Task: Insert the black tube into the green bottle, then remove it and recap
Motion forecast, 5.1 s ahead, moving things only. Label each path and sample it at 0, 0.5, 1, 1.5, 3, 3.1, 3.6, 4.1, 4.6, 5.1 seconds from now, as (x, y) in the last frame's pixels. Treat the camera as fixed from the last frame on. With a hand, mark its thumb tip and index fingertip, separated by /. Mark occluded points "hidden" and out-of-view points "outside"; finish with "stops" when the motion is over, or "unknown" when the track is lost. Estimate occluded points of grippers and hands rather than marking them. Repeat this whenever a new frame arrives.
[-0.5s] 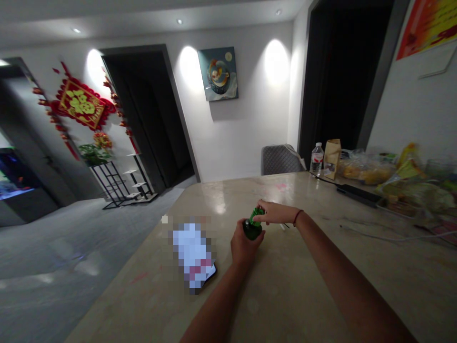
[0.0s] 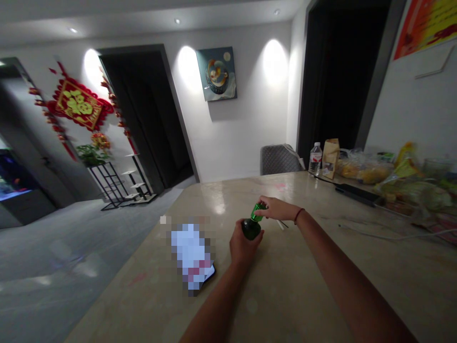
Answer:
green bottle cap: (258, 212) (269, 212) (276, 207) (279, 205) (294, 214) stops
thin bent black tube: (283, 223) (283, 223) (283, 223) (283, 223) (268, 207) (267, 207) (267, 221) (264, 215) (263, 216) (263, 221)
right hand: (255, 213)/(258, 209) (266, 214)/(269, 211) (279, 213)/(276, 205) (278, 211)/(276, 202) (269, 215)/(268, 214) (271, 216)/(269, 215) (272, 223)/(268, 221) (268, 223)/(265, 219) (268, 219)/(268, 217) (268, 219)/(267, 218)

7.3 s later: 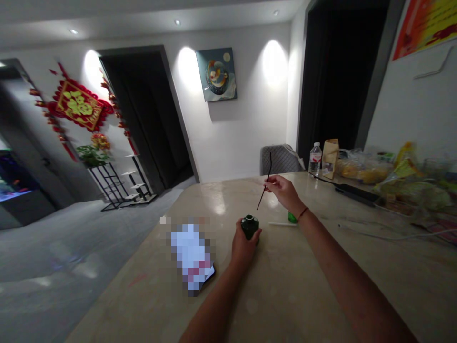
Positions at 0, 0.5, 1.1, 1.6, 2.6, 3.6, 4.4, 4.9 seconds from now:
thin bent black tube: (267, 182) (255, 187) (249, 201) stops
short white stick: (283, 224) (283, 224) (283, 224) (283, 224) hidden (253, 205) (250, 215) (249, 215)
right hand: (265, 183)/(265, 183) (254, 190)/(253, 189) (248, 205)/(249, 205) (251, 201)/(251, 205) (272, 222)/(269, 220) (253, 196)/(254, 195) (252, 217)/(250, 218) (251, 217)/(250, 218)

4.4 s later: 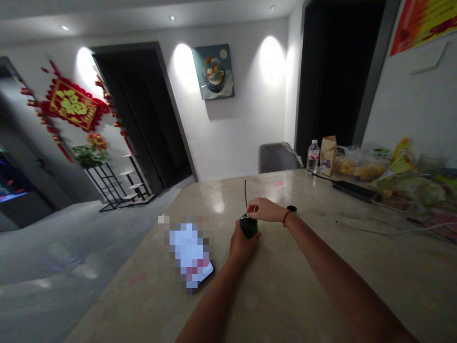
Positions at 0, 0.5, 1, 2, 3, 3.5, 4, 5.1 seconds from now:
dark green glass bottle: (248, 227) (248, 227) (248, 226) (247, 224) (251, 216) (254, 210) (253, 205) (254, 205)
thin bent black tube: (246, 199) (246, 199) (246, 200) (246, 199) (250, 192) (253, 187) (254, 183) (259, 183)
left hand: (258, 234)/(246, 220) (258, 234)/(246, 220) (258, 234)/(246, 220) (257, 234)/(246, 220) (253, 234)/(247, 222) (254, 236)/(253, 230) stops
right hand: (250, 215)/(248, 216) (249, 215)/(248, 216) (253, 208)/(252, 210) (248, 236)/(246, 220) (250, 226)/(251, 210) (252, 222)/(256, 209) (251, 217)/(256, 206) (252, 216)/(258, 205)

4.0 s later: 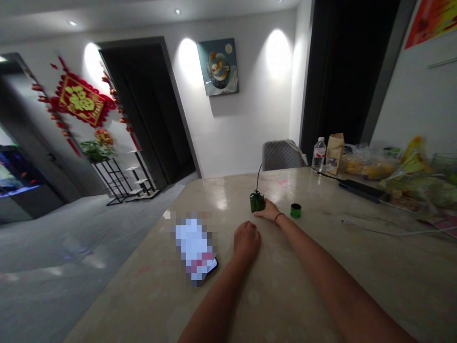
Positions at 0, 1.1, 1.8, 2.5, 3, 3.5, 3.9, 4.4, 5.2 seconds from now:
left hand: (257, 233)/(257, 229) (257, 233)/(257, 229) (257, 233)/(257, 228) (258, 233)/(257, 228) (257, 233)/(257, 229) (258, 234)/(257, 230) (256, 233)/(247, 214) (249, 231)/(248, 211) (250, 232)/(253, 229)
right hand: (254, 215)/(259, 203) (256, 213)/(262, 203) (255, 218)/(260, 206) (255, 218)/(258, 210) (253, 213)/(256, 206) (253, 213)/(260, 205) (270, 214)/(267, 200) (281, 219)/(268, 201) (252, 189)/(252, 188)

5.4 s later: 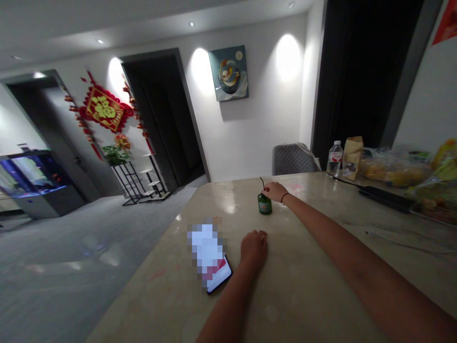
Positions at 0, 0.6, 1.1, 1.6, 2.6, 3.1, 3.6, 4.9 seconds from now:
green bottle cap: (314, 218) (314, 218) (314, 218) (314, 218) (314, 218) (314, 218) (314, 217) (266, 197)
thin bent black tube: (264, 186) (274, 172) (297, 224) stops
short white stick: hidden hidden hidden hidden (263, 190) (293, 215) (295, 256) (295, 256)
right hand: (263, 192)/(264, 194) (273, 168)/(272, 168) (269, 190)/(268, 192) (264, 193)/(263, 192) (265, 188)/(263, 187) (287, 177)/(282, 174) (308, 217)/(303, 209) (264, 204)/(265, 197)

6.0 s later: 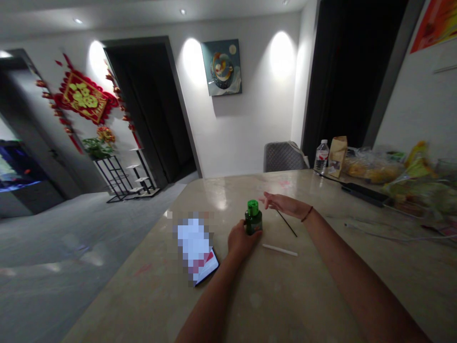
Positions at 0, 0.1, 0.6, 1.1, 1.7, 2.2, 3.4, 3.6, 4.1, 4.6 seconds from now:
dark green glass bottle: (253, 222) (253, 222) (253, 222) (253, 222) (254, 222) (253, 222) (259, 214) stops
green bottle cap: (253, 207) (252, 207) (252, 206) (253, 207) (253, 207) (252, 206) (259, 199) stops
short white stick: (280, 250) (280, 250) (280, 250) (292, 235) (285, 222) hidden (286, 226) (285, 226) (275, 222) (275, 222)
left hand: (259, 232)/(248, 223) (259, 232)/(248, 224) (259, 233)/(248, 223) (259, 233)/(249, 223) (258, 232)/(249, 224) (258, 232)/(249, 224) (256, 232)/(256, 232) (254, 232)/(255, 232) (248, 236)/(252, 240) (244, 213)/(247, 234)
right hand: (266, 193)/(267, 210) (265, 191)/(264, 208) (277, 252)/(283, 244) (285, 232)/(287, 233) (270, 206)/(270, 207) (255, 212)/(252, 197) (281, 221)/(280, 220) (280, 221)/(279, 220) (293, 223)/(294, 224) (287, 205)/(293, 226)

